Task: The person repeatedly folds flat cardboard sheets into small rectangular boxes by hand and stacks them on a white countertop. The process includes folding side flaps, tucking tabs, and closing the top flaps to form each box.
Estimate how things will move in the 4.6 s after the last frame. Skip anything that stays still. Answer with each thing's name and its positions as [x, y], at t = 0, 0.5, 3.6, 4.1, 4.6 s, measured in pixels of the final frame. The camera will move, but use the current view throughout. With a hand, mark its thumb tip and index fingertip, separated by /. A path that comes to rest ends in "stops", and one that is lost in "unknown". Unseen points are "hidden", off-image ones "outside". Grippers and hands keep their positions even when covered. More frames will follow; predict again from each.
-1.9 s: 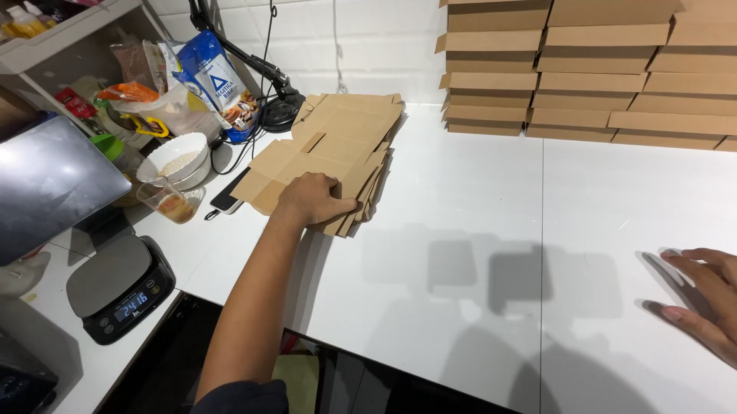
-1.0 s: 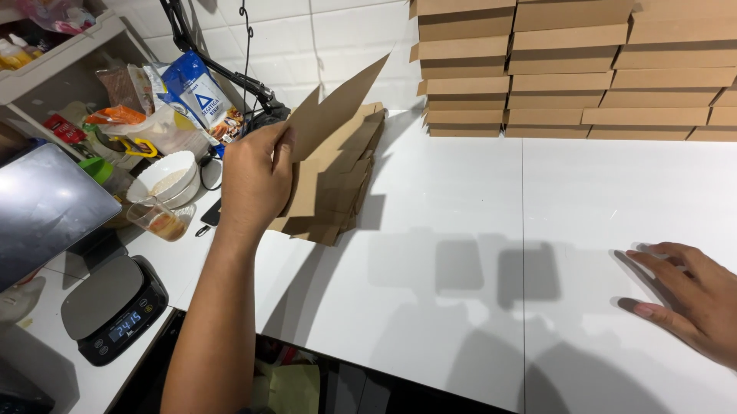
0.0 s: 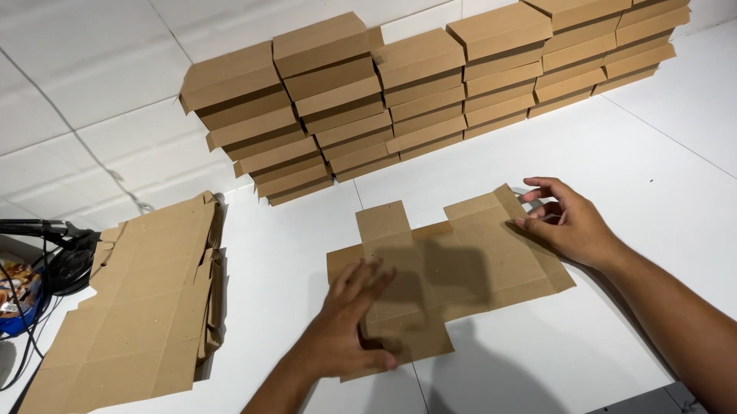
brown cardboard box blank: [443, 274] [433, 271] hidden hidden [429, 241]
left hand: [398, 367]/[392, 272] [353, 286]/[332, 243] unknown
right hand: [521, 221]/[522, 186] [482, 345]/[454, 275] unknown

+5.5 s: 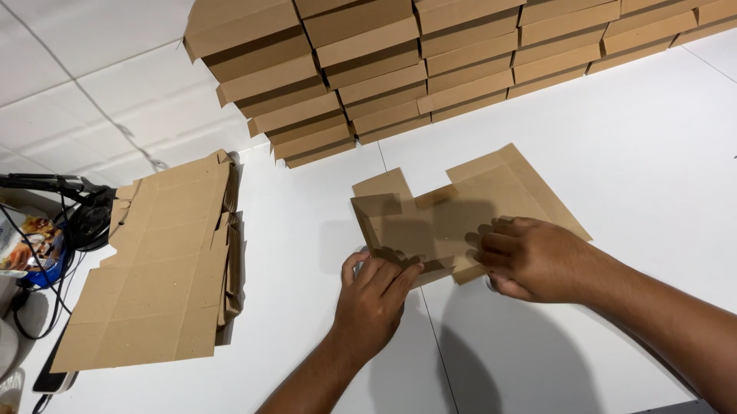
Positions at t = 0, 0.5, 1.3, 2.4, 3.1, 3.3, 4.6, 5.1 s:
brown cardboard box blank: [461, 221] [457, 220] [435, 221] [428, 236] [424, 234] [428, 235] [424, 258] [426, 266]
left hand: [385, 279]/[416, 267] [397, 287]/[435, 269] [364, 262]/[324, 230] [360, 251]/[359, 238] [361, 268]/[362, 214] [372, 280]/[350, 221] [362, 257]/[362, 235] [405, 330]/[376, 229]
right hand: [488, 269]/[488, 259] [484, 261]/[470, 245] [461, 280]/[453, 279] [461, 309]/[450, 247] [440, 339]/[440, 267] [447, 294]/[467, 236] [452, 306]/[448, 211] [469, 298]/[444, 214]

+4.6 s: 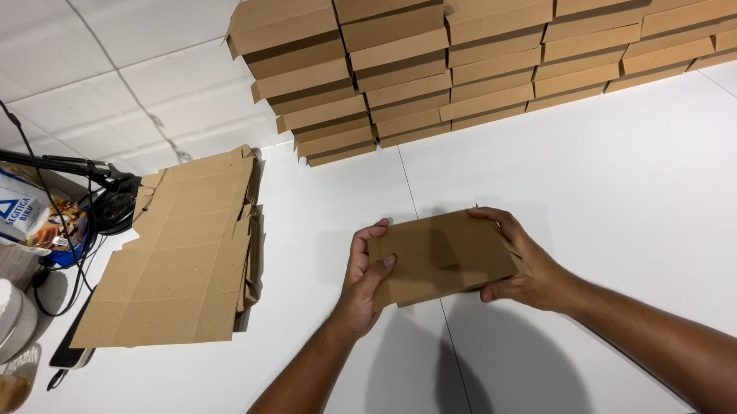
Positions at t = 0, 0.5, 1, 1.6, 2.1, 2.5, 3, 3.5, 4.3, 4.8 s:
brown cardboard box blank: [443, 259] [447, 265] [440, 262] [443, 256] [441, 255] [446, 263] [461, 251] outside outside outside
left hand: [384, 254]/[383, 233] [424, 327]/[398, 228] [418, 304]/[405, 239] [420, 300]/[405, 239] [412, 279]/[407, 238] [411, 287]/[407, 243] [403, 287]/[374, 231] [415, 292]/[402, 238] [419, 294]/[410, 251] [425, 287]/[415, 252]
right hand: [469, 307]/[468, 215] [490, 298]/[465, 217] [477, 299]/[459, 237] [478, 285]/[468, 224] [485, 256]/[466, 224] [491, 257]/[474, 217] [512, 233]/[491, 202] outside outside outside

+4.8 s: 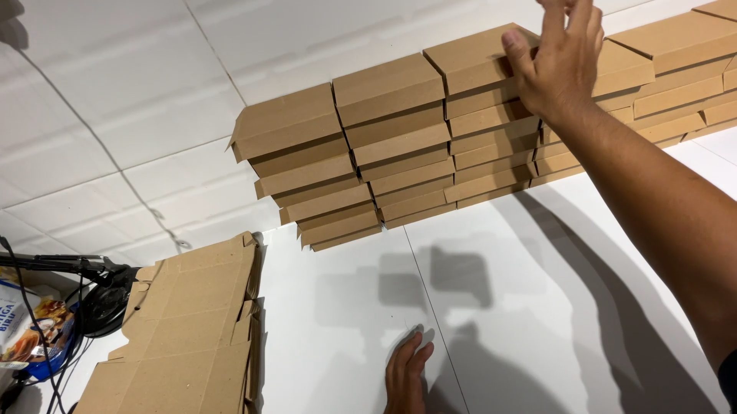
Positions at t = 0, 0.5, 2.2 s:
left hand: [447, 395]/[431, 348] [446, 394]/[434, 348] [409, 392]/[414, 340]
right hand: [508, 32]/outside [471, 78]/[495, 36] outside

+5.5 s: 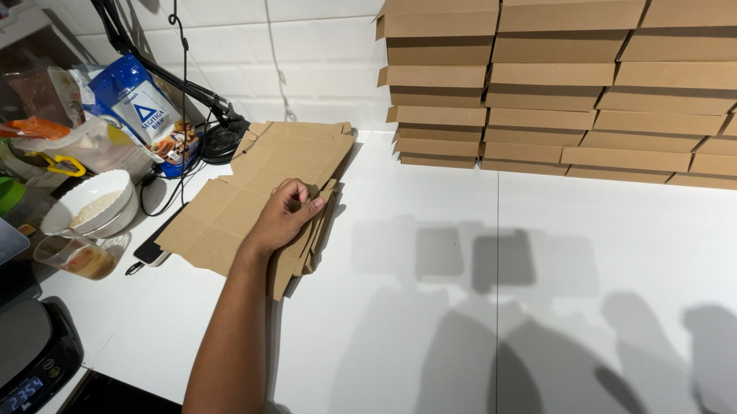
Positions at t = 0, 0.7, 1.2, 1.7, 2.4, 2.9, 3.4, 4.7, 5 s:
brown cardboard box blank: [263, 195] [247, 198] [240, 228] outside [501, 336] [491, 324] [485, 318] [521, 341] [579, 296]
left hand: [323, 200]/[303, 204] [291, 164]/[286, 193] [240, 106]/[256, 163] outside outside/[474, 355] outside/[458, 357] [448, 398]/[450, 374] [490, 362]/[493, 370] [462, 321]/[386, 238]

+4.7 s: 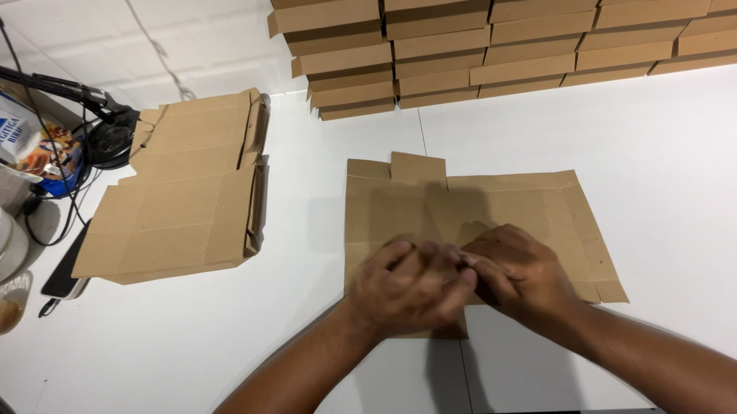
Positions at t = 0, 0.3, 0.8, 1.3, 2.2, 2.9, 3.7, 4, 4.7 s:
brown cardboard box blank: [478, 230] [515, 182] [561, 158] [502, 193] [485, 264] [518, 282] [578, 261] [579, 270] [591, 260]
brown cardboard box blank: hidden [442, 259] [445, 232] [192, 157] [179, 207] stops
left hand: [456, 267]/[460, 271] [424, 242]/[333, 184] [389, 233]/[349, 205] [111, 200]/[97, 196] [395, 318]/[351, 243] [411, 294]/[420, 282] [519, 313]/[491, 301] [505, 315]/[479, 311] [507, 318]/[496, 323]
right hand: [470, 261]/[460, 253] [552, 218]/[545, 222] [635, 198]/[605, 194] [602, 238]/[584, 223] [546, 389]/[534, 298] [552, 409]/[532, 389] [540, 343]/[563, 281] outside/[539, 342] [554, 332]/[572, 315]

